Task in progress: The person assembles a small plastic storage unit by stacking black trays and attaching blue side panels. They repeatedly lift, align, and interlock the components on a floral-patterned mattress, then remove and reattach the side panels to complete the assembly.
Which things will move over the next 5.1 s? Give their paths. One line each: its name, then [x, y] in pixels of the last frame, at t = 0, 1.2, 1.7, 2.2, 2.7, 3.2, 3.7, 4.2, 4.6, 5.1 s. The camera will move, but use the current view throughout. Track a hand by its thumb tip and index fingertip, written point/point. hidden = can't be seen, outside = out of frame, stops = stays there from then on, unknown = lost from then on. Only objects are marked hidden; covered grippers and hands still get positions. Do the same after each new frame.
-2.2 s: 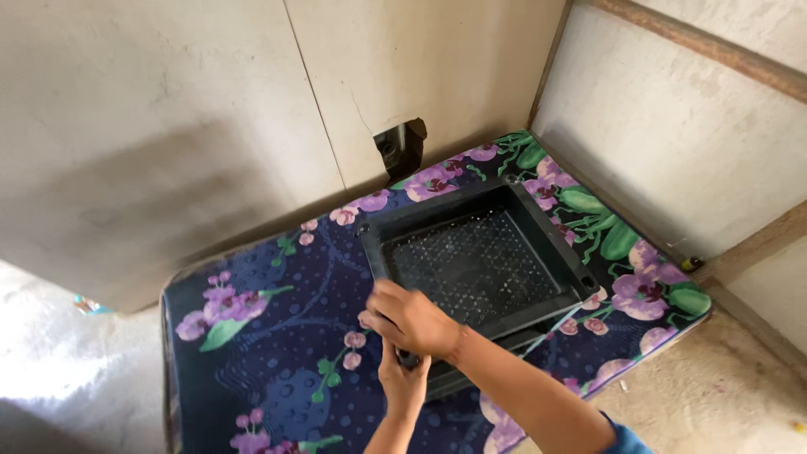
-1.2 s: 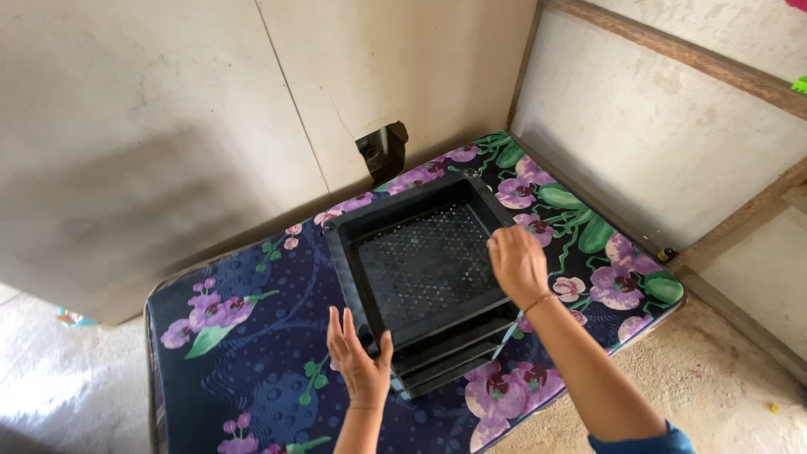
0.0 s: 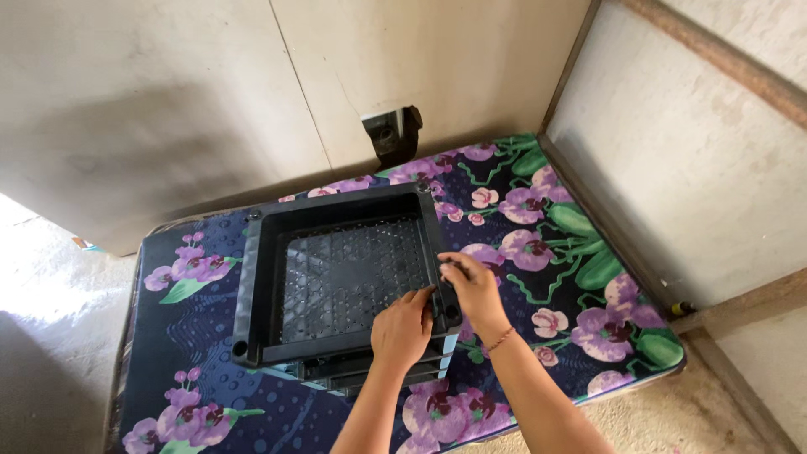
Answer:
black perforated plastic tray: [347, 277] [348, 263] [346, 256] [346, 256] [346, 256] [346, 256] [350, 270] [351, 274] [353, 279] [345, 288]
black and blue plastic storage rack: [353, 366] [431, 325] [356, 365] stops
small black caster wheel: [459, 269] [479, 337] hidden hidden hidden hidden hidden hidden hidden hidden
small black caster wheel: [424, 185] [424, 185] [424, 185] [424, 185] [424, 185] [424, 185] [419, 183] [428, 186] [420, 184] [459, 201]
left hand: [427, 310]/[431, 288] [393, 344]/[382, 333] [414, 343]/[412, 322] [489, 326]/[470, 304] [474, 312]/[445, 292] [498, 291]/[488, 257] [457, 251]/[422, 215] [454, 263]/[422, 227] [455, 267]/[423, 231] [451, 271]/[419, 234]
right hand: [446, 269]/[441, 261] [480, 332]/[479, 325] [478, 328]/[474, 316] [459, 337]/[447, 327] [474, 282]/[468, 275] [433, 191]/[432, 169] [410, 195]/[419, 178] [411, 189]/[425, 182] [413, 187]/[422, 181] [462, 186]/[461, 196]

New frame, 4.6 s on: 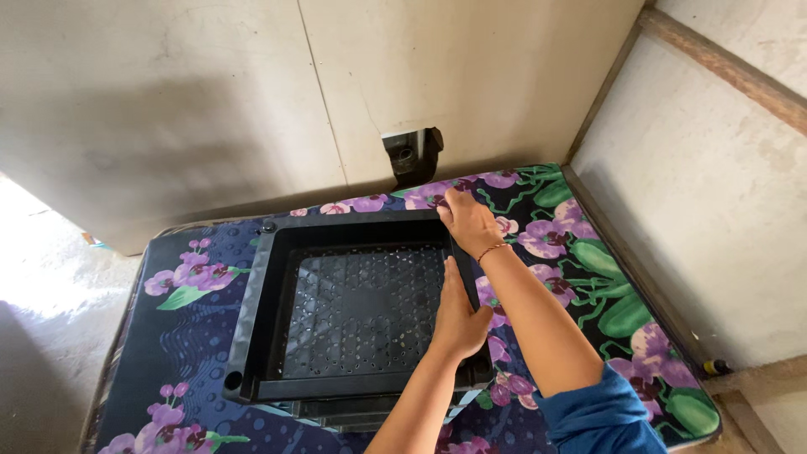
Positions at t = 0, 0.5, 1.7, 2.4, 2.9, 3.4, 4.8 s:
black perforated plastic tray: [362, 306] [352, 315] [330, 302] [340, 267] [340, 267] [340, 267] [373, 284]
black and blue plastic storage rack: [353, 414] [353, 414] [353, 414] [353, 414] [353, 414] [353, 414] [378, 387]
blue lattice side panel: [461, 307] [461, 307] [461, 307] [461, 307] [461, 307] [461, 307] [463, 366]
small black caster wheel: [448, 204] [492, 228] [526, 364] [499, 381] [488, 379] hidden hidden
left hand: [483, 307]/[448, 260] [479, 312]/[442, 263] [507, 311]/[475, 263] [508, 388]/[505, 381] [493, 389]/[493, 382] [497, 373]/[497, 364] [278, 307]/[256, 293]
right hand: [440, 208]/[451, 201] [496, 211]/[494, 221] [529, 354]/[521, 355] [501, 381]/[496, 378] [488, 380]/[485, 375] [494, 355]/[492, 351] [449, 275]/[463, 232]

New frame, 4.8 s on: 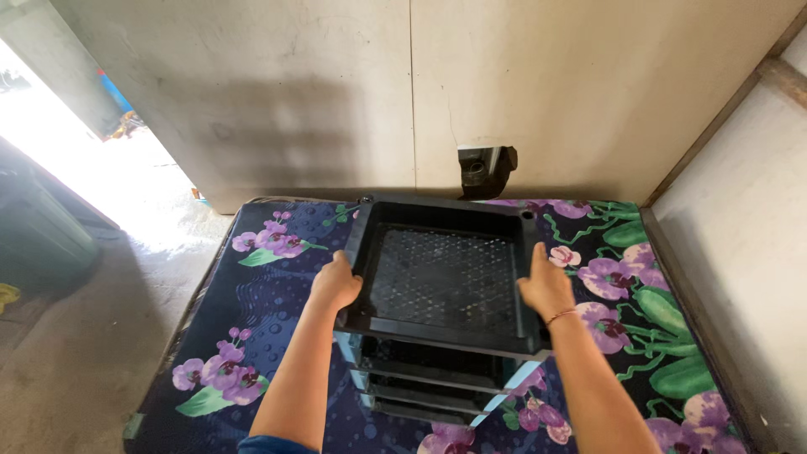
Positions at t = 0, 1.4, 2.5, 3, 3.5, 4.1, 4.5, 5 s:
black perforated plastic tray: [444, 275] [487, 307] [451, 309] [455, 299] [428, 287] stops
black and blue plastic storage rack: [429, 376] [414, 411] [435, 411] [443, 412] [479, 411] stops
blue lattice side panel: [522, 373] hidden hidden [536, 406] [543, 328] stops
small black caster wheel: [367, 201] [362, 232] [428, 234] [551, 292] [600, 298] [596, 333] [574, 373] [533, 404]
left hand: [358, 277]/[339, 260] [366, 293]/[343, 254] [373, 282]/[349, 243] [374, 285]/[357, 241] [595, 328]/[623, 299] [705, 415]/[723, 391] [587, 387]/[571, 366] [541, 410]/[528, 394]
right hand: [522, 282]/[544, 243] [355, 239]/[364, 234] [425, 216]/[422, 224] [544, 290]/[536, 285] [599, 294]/[590, 286] [602, 327]/[597, 321] [574, 382]/[571, 375] [538, 403]/[536, 401]

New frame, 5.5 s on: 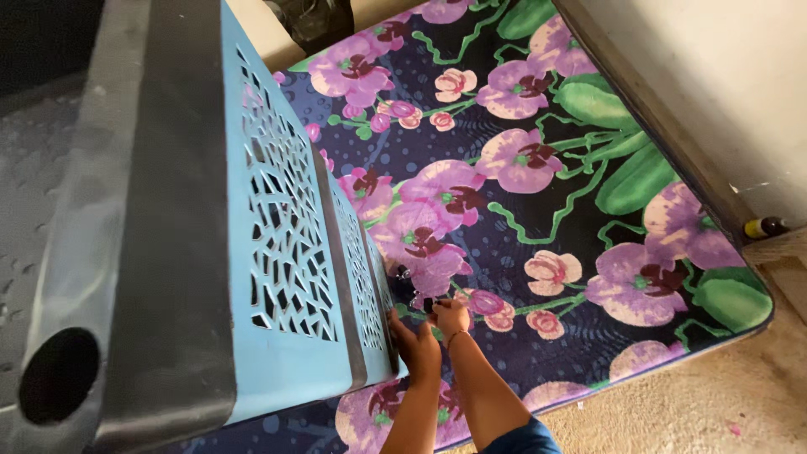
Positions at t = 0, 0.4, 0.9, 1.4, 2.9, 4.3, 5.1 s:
black perforated plastic tray: [82, 227] [82, 227] [82, 227] [157, 201] [162, 247] [133, 235] [136, 231]
black and blue plastic storage rack: [351, 284] [351, 284] [351, 284] [229, 397] outside outside outside
blue lattice side panel: [280, 227] [280, 227] [280, 227] [278, 380] outside outside outside
left hand: [424, 320]/[391, 308] [420, 327]/[396, 307] [414, 340]/[395, 296] outside outside outside outside
right hand: [432, 301]/[432, 299] [424, 301]/[419, 296] [384, 288]/[352, 286] [108, 193]/[219, 175] [183, 283]/[256, 256] [178, 342]/[274, 322] [164, 349]/[246, 325]

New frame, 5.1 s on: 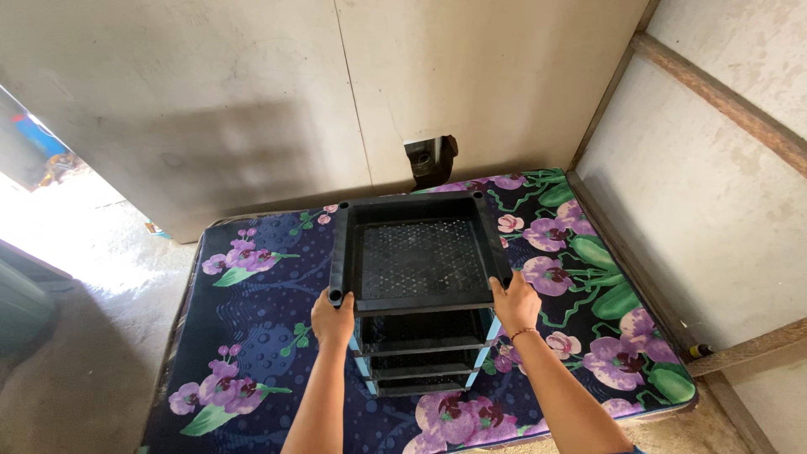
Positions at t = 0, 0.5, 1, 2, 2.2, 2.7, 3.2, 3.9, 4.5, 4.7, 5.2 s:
black perforated plastic tray: [419, 252] [416, 247] [420, 247] [458, 214] [497, 207] [639, 204] [649, 265] [571, 308] [544, 325] [543, 331] [543, 332]
left hand: [349, 294]/[334, 288] [349, 290]/[333, 283] [350, 285]/[337, 279] [385, 257]/[371, 244] [423, 250]/[411, 232] [566, 241]/[544, 218] [586, 294]/[570, 275] [519, 334]/[506, 319] [499, 348]/[488, 333] [498, 351]/[488, 337] [519, 355]/[501, 342]
right hand: [492, 280]/[509, 281] [493, 278]/[514, 270] [494, 274]/[514, 272] [541, 263]/[563, 260] [580, 265]/[597, 263] [717, 285]/[735, 293] [727, 323]/[745, 328] [626, 344]/[638, 348] [590, 366]/[602, 366] [588, 369]/[599, 367] [583, 371]/[598, 365]

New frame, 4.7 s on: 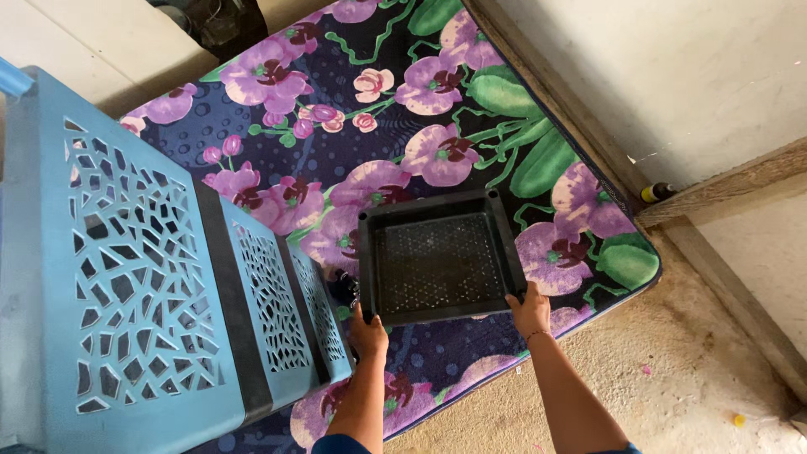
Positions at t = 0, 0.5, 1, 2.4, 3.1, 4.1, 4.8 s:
black perforated plastic tray: [439, 259] [438, 263] [428, 283] stops
blue lattice side panel: [126, 271] [126, 271] [126, 271] [189, 256] [177, 270] [180, 269] [192, 302]
left hand: [378, 314]/[359, 299] [404, 314]/[379, 300] [417, 324]/[394, 284] [256, 424]/[201, 338] [253, 421]/[200, 341] [259, 433]/[211, 351] [263, 450]/[210, 365]
right hand: [508, 296]/[524, 287] [500, 304]/[521, 286] [422, 291]/[427, 266] [221, 371]/[249, 361] [201, 378]/[236, 376] [204, 360]/[229, 336] [220, 200]/[197, 196]

